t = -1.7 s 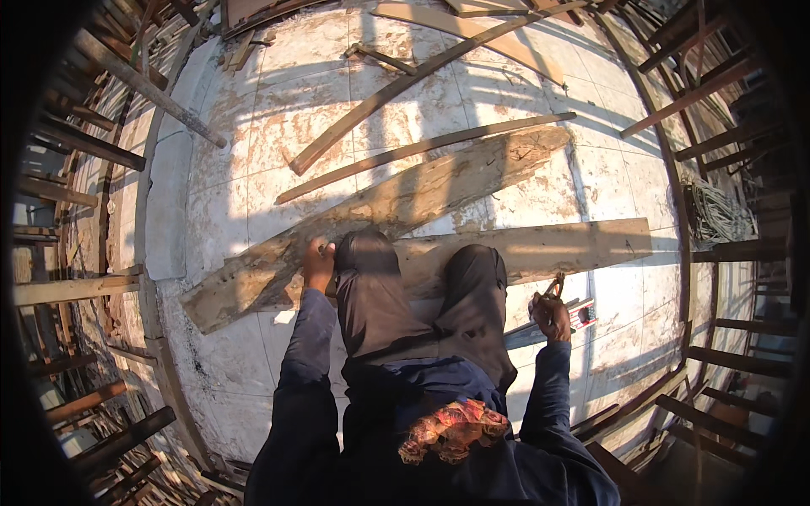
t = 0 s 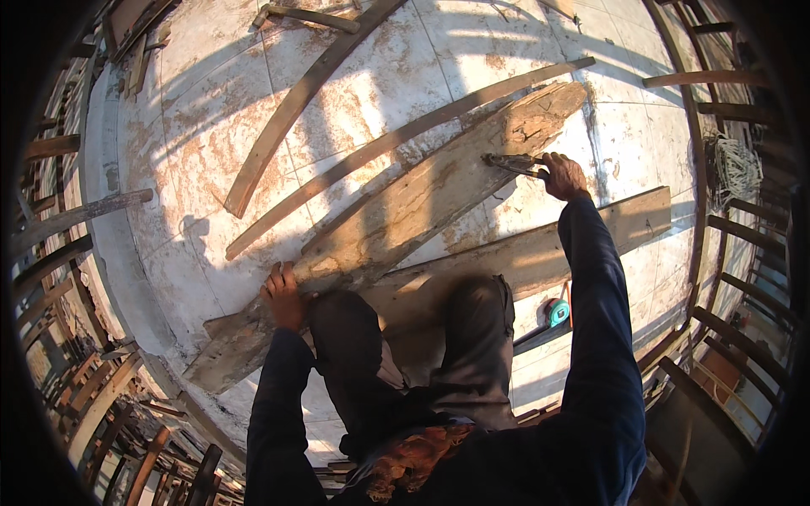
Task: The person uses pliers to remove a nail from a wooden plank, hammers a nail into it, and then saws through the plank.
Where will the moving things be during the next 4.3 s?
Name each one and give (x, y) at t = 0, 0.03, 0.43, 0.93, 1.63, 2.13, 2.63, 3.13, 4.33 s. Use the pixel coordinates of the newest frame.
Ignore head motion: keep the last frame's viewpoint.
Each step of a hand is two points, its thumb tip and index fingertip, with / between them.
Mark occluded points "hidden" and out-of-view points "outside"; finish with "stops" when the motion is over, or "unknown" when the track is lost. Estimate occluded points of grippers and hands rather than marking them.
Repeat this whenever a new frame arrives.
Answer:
weathered plank with tapered broken end: (399, 218) (396, 218) (382, 224) (391, 222) (398, 219) (377, 229) (360, 238) (390, 216) (381, 227)
right hand: (542, 171)/(545, 160) (542, 172)/(546, 161) (547, 192)/(553, 190) (543, 178)/(552, 177) (544, 171)/(548, 161) (532, 182)/(537, 179) (532, 177)/(551, 181) (524, 188)/(533, 193) (520, 188)/(528, 200)

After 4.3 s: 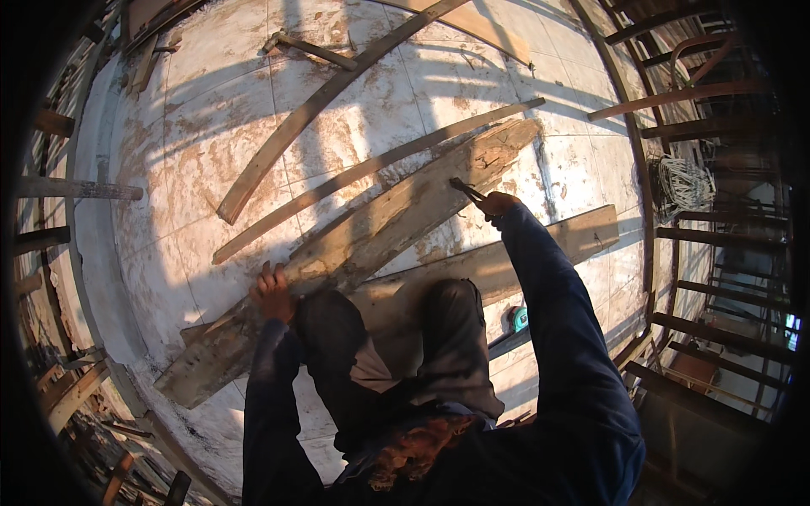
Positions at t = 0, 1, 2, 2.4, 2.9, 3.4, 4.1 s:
metal pincer pliers: (472, 194) (439, 212) (424, 243) (410, 263) (500, 246) (481, 184) (478, 203)
weathered plank with tapered broken end: (362, 240) (362, 237) (371, 231) (377, 233) (365, 240) (354, 244) (349, 252)
left hand: (300, 295)/(281, 264) (300, 290)/(281, 260) (316, 272)/(296, 245) (404, 262)/(411, 266) (321, 267)/(302, 245) (275, 292)/(264, 270) (278, 286)/(267, 267)
right hand: (482, 206)/(489, 217) (433, 214)/(434, 218) (420, 256)/(419, 272) (424, 308)/(430, 311) (507, 274)/(504, 266) (500, 190)/(496, 189) (486, 210)/(486, 222)

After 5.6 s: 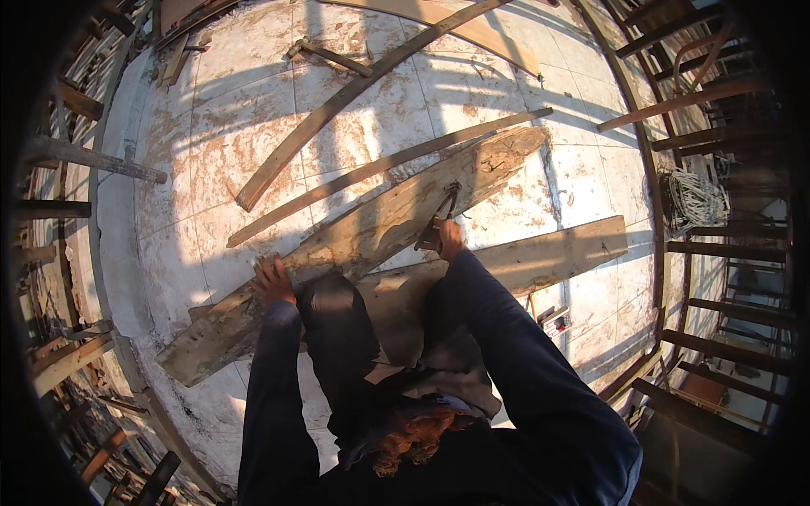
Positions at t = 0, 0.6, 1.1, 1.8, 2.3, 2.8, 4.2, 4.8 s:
metal pincer pliers: (440, 213) (473, 217) (448, 210) (434, 208) (468, 215) (473, 205) (531, 194) (517, 182)
right hand: (438, 212)/(433, 215) (471, 215)/(466, 229) (444, 215)/(438, 216) (429, 209)/(430, 220) (483, 226)/(471, 210) (470, 204)/(472, 212) (535, 206)/(541, 204) (532, 196)/(535, 183)

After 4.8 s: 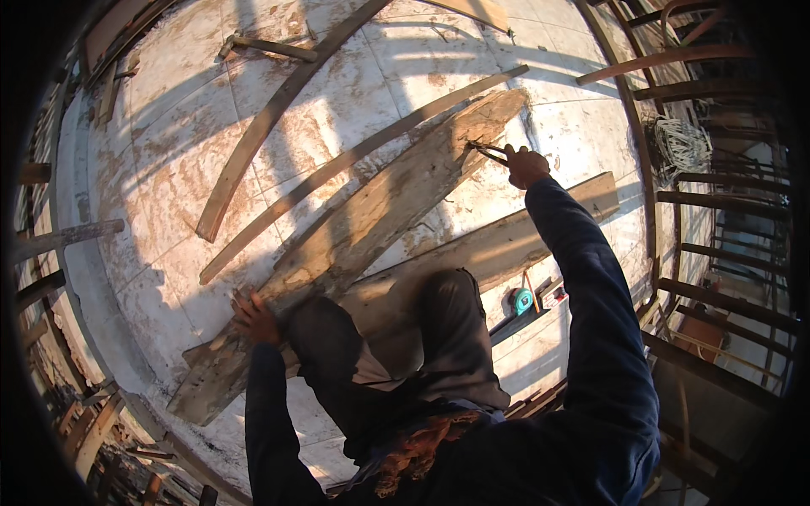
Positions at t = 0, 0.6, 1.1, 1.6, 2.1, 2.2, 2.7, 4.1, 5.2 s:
metal pincer pliers: (496, 153) (478, 176) (494, 168) (503, 146) (477, 159) (466, 160) (464, 173) (522, 238) (526, 239)
weathered plank with tapered broken end: (352, 234) (349, 234) (355, 232) (361, 229) (360, 235) (360, 232) (346, 228) (362, 224) (384, 215)
left hand: (259, 300)/(249, 288) (259, 304)/(249, 286) (254, 303)/(247, 292) (253, 315)/(242, 297) (255, 318)/(240, 299) (255, 315)/(241, 298) (254, 298)/(246, 285) (251, 307)/(240, 285) (265, 321)/(254, 303)
right hand: (515, 167)/(516, 151) (475, 191)/(472, 185) (514, 182)/(491, 175) (531, 153)/(507, 156) (489, 180)/(473, 180) (467, 178)/(460, 178) (471, 192)/(462, 175) (509, 265)/(503, 247) (508, 234)/(497, 222)

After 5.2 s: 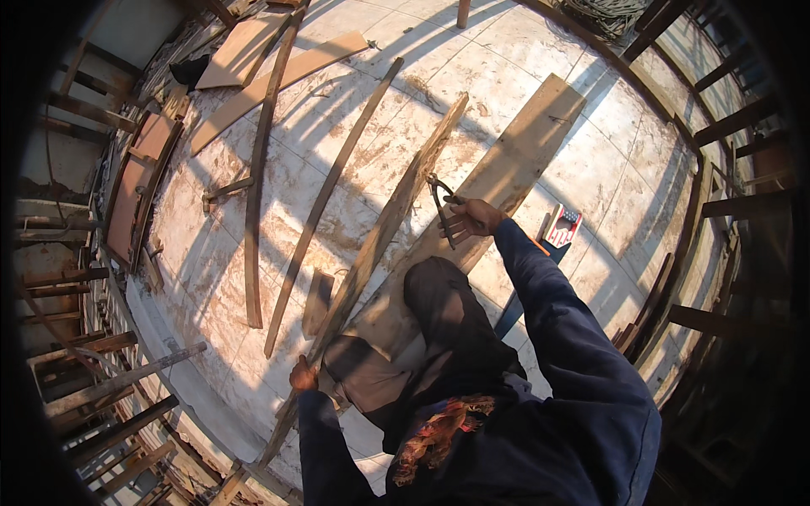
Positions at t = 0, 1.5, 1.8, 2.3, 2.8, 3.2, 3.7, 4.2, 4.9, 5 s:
metal pincer pliers: (444, 206) (433, 210) (451, 209) (428, 217) (448, 223) stops
weathered plank with tapered broken end: (372, 250) (373, 269) (375, 269) (346, 294) (339, 310) (286, 310) (79, 244) hidden (274, 208) (276, 246)
left hand: (317, 368)/(304, 358) (315, 366)/(300, 362) (316, 363)/(300, 357) (329, 347)/(312, 347) (318, 352)/(308, 349) (271, 354)/(263, 351) (252, 422)/(220, 433) (340, 360)/(285, 361) (275, 372)/(251, 386) (272, 379)/(246, 383)
right hand: (453, 207)/(445, 202) (439, 208)/(421, 212) (451, 222)/(452, 231) (435, 226)/(424, 227) (415, 205)/(417, 177) (295, 343)/(254, 325) (171, 322)/(156, 305) unknown

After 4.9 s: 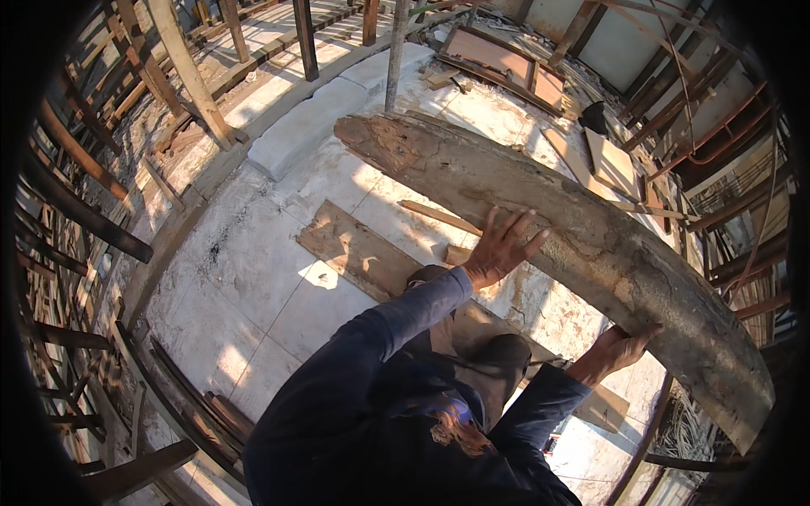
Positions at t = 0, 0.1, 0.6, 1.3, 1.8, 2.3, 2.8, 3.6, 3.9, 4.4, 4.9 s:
weathered plank with tapered broken end: (589, 243) (549, 236) (442, 223) (452, 218) stops
long straight wooden plank: (468, 323) (468, 323) (468, 323) (488, 327) (473, 323) (481, 336) (493, 321) (475, 293) (465, 292) (475, 321) (466, 319)
left hand: (525, 249)/(546, 235) (498, 238)/(518, 219) (390, 198)/(416, 181) (387, 278)/(395, 251) (360, 290)/(363, 275) (379, 288)/(383, 298) (392, 242)/(398, 250) (406, 226)/(402, 235) (396, 234)/(390, 236) (383, 243)/(374, 247) (381, 243)/(364, 244)
right hand: (660, 325)/(655, 312) (625, 307)/(620, 295) (487, 249)/(486, 246) (472, 275)/(471, 278) (514, 413)/(512, 413) (486, 418)/(479, 422) (534, 382)/(545, 381) (516, 440)/(513, 443) (530, 417)/(530, 419) (544, 329)/(551, 330) (541, 341)/(545, 350)

